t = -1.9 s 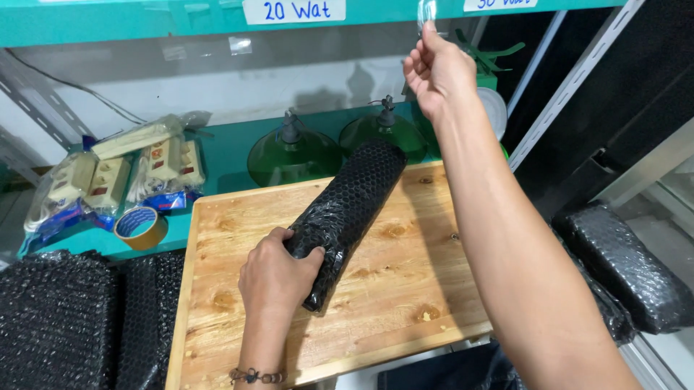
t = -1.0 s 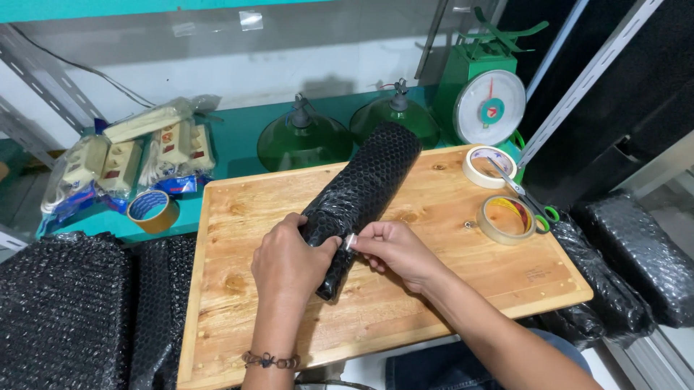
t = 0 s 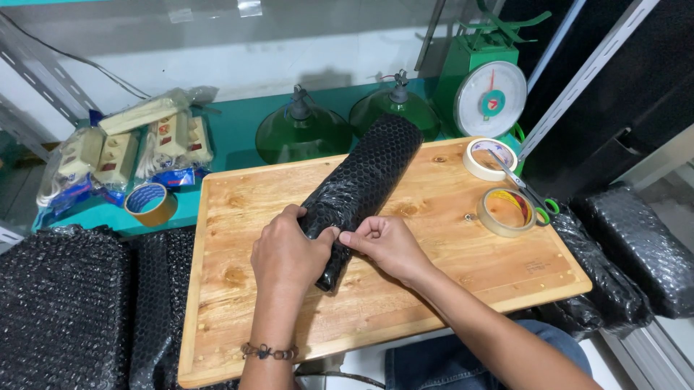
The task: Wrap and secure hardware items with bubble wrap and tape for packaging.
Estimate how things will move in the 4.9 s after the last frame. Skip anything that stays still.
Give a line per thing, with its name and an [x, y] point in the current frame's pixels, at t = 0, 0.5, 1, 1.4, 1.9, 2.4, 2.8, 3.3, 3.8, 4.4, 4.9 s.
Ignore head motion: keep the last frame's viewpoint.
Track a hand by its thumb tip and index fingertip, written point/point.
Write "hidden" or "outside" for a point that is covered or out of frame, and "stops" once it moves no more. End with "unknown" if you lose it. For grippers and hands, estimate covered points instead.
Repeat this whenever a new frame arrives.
black bubble-wrapped package: [356, 195] [357, 196] [356, 196] [359, 197] [363, 204] [380, 222] [376, 254] [299, 282] [295, 281] [293, 278] [296, 264]
left hand: [331, 234]/[303, 214] [340, 234]/[303, 215] [331, 230]/[303, 215] [332, 234]/[304, 215] [332, 250]/[309, 217] [305, 250]/[302, 212] [288, 244]/[302, 209] [325, 242]/[336, 221] [338, 249]/[341, 234] [346, 262]/[343, 220] [343, 250]/[342, 214]
right hand: [342, 237]/[355, 243] [345, 238]/[355, 244] [346, 253]/[352, 247] [346, 254]/[358, 246] [363, 208]/[362, 200] [349, 226]/[338, 194] [362, 267]/[360, 222] [334, 285]/[340, 287] [356, 220]/[349, 219] [369, 231]/[353, 215] outside

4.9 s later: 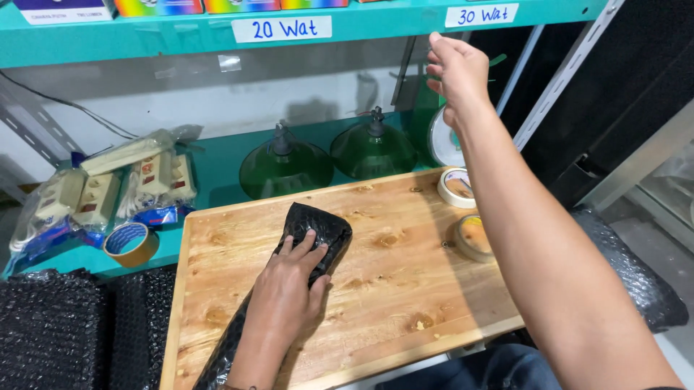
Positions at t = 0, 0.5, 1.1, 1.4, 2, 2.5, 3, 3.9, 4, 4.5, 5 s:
piece of clear tape: [430, 25] [432, 26] [328, 239] [328, 234] [322, 237] [322, 238] [328, 246] [332, 248] [334, 252] [329, 249] hidden
right hand: [434, 36]/[430, 45] [431, 31]/[433, 44] [335, 245]/[346, 250] [339, 238]/[343, 241] [327, 240]/[340, 244] [329, 242]/[342, 246] [332, 250]/[342, 245] [336, 253]/[348, 236] [340, 256]/[352, 236] [329, 253]/[333, 244] [333, 242]/[332, 225]

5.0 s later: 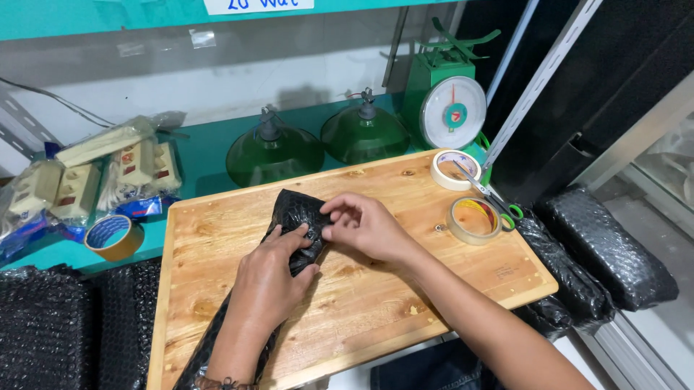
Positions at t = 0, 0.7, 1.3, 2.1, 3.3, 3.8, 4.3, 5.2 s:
black bubble-wrapped package: [265, 282] [262, 284] [326, 282] [364, 256] [361, 236] [362, 238] [362, 237] [356, 227]
left hand: [316, 270]/[309, 242] [277, 293]/[235, 272] [313, 284]/[296, 250] [350, 309]/[373, 267] [379, 322]/[399, 263] [380, 323]/[399, 262] [380, 318]/[399, 266] [396, 290]/[381, 269]
right hand: [323, 229]/[322, 212] [323, 220]/[331, 197] [339, 230]/[334, 210] [415, 284]/[401, 266] [422, 293]/[418, 273] [444, 287]/[430, 283] [428, 333]/[411, 287] [396, 241]/[387, 245]

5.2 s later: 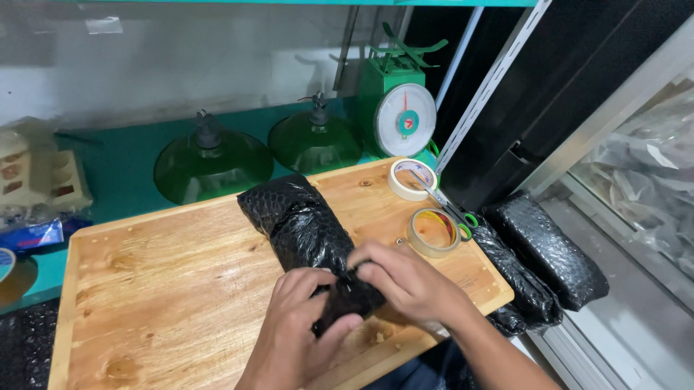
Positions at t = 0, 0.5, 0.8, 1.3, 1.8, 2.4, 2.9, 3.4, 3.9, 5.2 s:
black bubble-wrapped package: [314, 249] [308, 232] [310, 232] [303, 234] [304, 236] [302, 235] [299, 230] [277, 235] [256, 235] [261, 234]
left hand: [362, 318]/[343, 295] [323, 245]/[316, 275] [313, 237]/[316, 270] [291, 221]/[301, 248] [286, 215]/[297, 236] [289, 217]/[282, 235] [293, 222]/[284, 241] [266, 243]/[250, 242] [260, 248]/[232, 234] [270, 256]/[236, 234]
right hand: [360, 265]/[350, 269] [337, 211]/[339, 222] [332, 225]/[343, 237] [319, 209]/[341, 227] [321, 207]/[328, 219] [321, 213]/[325, 219] [310, 212]/[322, 205] [274, 253]/[287, 239] [232, 116]/[233, 117] [282, 234]/[282, 237]

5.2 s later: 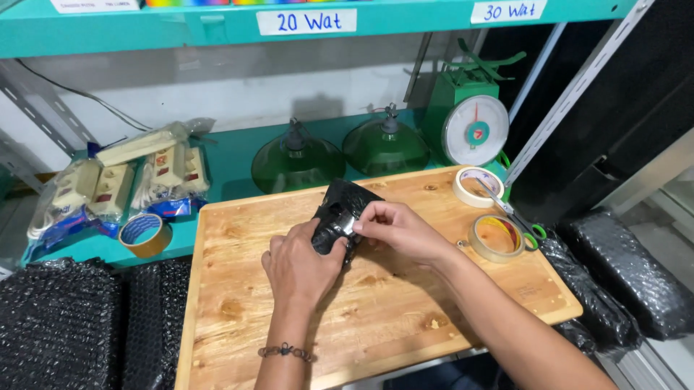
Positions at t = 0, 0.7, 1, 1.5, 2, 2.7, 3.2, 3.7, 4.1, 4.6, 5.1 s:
black bubble-wrapped package: [338, 224] [340, 225] [340, 224] [341, 224] [343, 225] [341, 226] [349, 228] [362, 258] [360, 267] [358, 255] [347, 246]
piece of clear tape: [346, 225] [338, 228] [342, 229] [346, 228] [352, 233] [358, 241] hidden hidden hidden hidden hidden
left hand: [344, 243]/[317, 222] [345, 244]/[318, 222] [343, 242]/[318, 222] [345, 223]/[318, 226] [346, 223]/[318, 226] [356, 235]/[321, 227] [359, 252]/[331, 226] [332, 271]/[325, 221] [325, 259]/[331, 238] [348, 278]/[358, 255] [354, 271]/[348, 263]
right hand: [356, 225]/[355, 227] [346, 228]/[361, 236] [348, 231]/[363, 239] [350, 236]/[362, 241] [358, 242]/[361, 235] [356, 248]/[370, 225] [388, 223]/[380, 207] [394, 243]/[387, 246] [388, 295]/[380, 287] [373, 278]/[366, 276] [370, 279]/[356, 271]

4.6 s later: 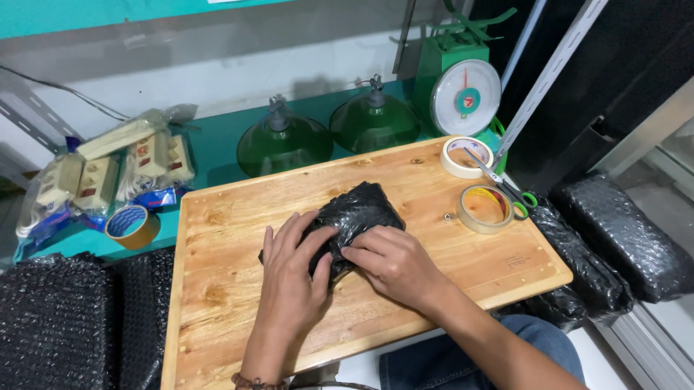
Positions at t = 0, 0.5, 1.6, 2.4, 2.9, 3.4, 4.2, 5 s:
black bubble-wrapped package: [336, 231] [326, 223] [300, 215] [299, 214] [310, 208] stops
piece of clear tape: hidden hidden hidden [207, 78] [324, 228] [323, 227] [323, 236] hidden
left hand: [327, 255]/[337, 231] [334, 248]/[328, 240] [312, 232]/[310, 226] stops
right hand: [351, 253]/[345, 251] [350, 254]/[335, 247] [210, 68]/[219, 64] [210, 92]/[222, 107] [329, 235]/[329, 237] [325, 228]/[331, 237] [327, 242]/[335, 241] [337, 212]/[341, 182]

